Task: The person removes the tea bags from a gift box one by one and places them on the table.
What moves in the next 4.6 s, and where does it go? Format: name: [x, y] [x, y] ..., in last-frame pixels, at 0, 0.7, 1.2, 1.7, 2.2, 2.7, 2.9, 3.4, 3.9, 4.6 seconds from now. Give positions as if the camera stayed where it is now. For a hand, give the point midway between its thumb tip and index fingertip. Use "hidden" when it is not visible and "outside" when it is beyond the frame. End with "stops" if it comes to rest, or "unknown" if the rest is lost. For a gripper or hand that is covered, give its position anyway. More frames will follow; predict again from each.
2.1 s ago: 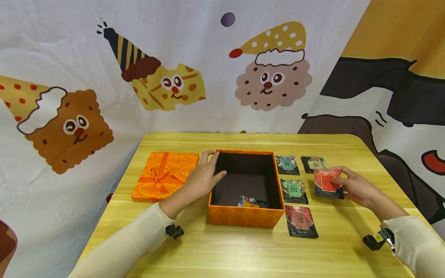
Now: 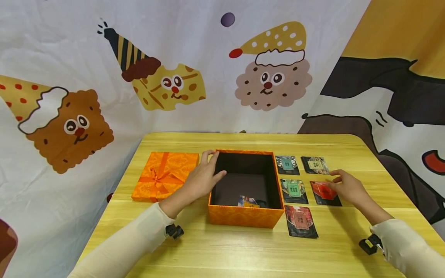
right hand: [330, 179] [312, 175] [294, 173] [283, 175] [270, 176] [251, 179] [244, 179] [232, 188] [237, 205] [245, 203]

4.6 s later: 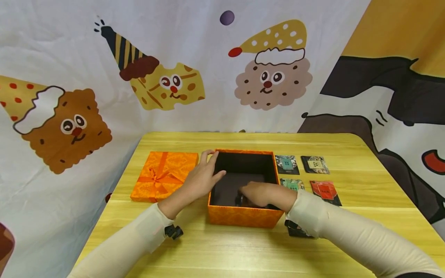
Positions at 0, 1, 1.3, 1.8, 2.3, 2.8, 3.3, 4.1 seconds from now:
tea bag packet with orange-yellow label: hidden [233, 203] [234, 204] [233, 199] [234, 193] [238, 188] [243, 182] [269, 171]
right hand: [245, 204] [236, 208] [236, 209] [235, 201] [236, 196] [236, 185] [241, 176] [269, 161]

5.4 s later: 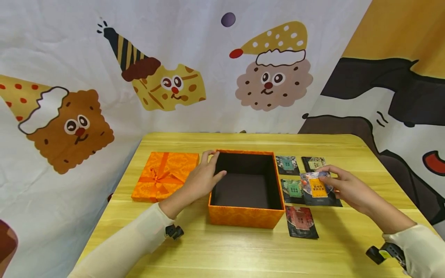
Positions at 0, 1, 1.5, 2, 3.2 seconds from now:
tea bag packet with orange-yellow label: [318, 188] [333, 225] stops
right hand: [319, 175] [335, 214] [337, 215] [337, 211] [295, 173]

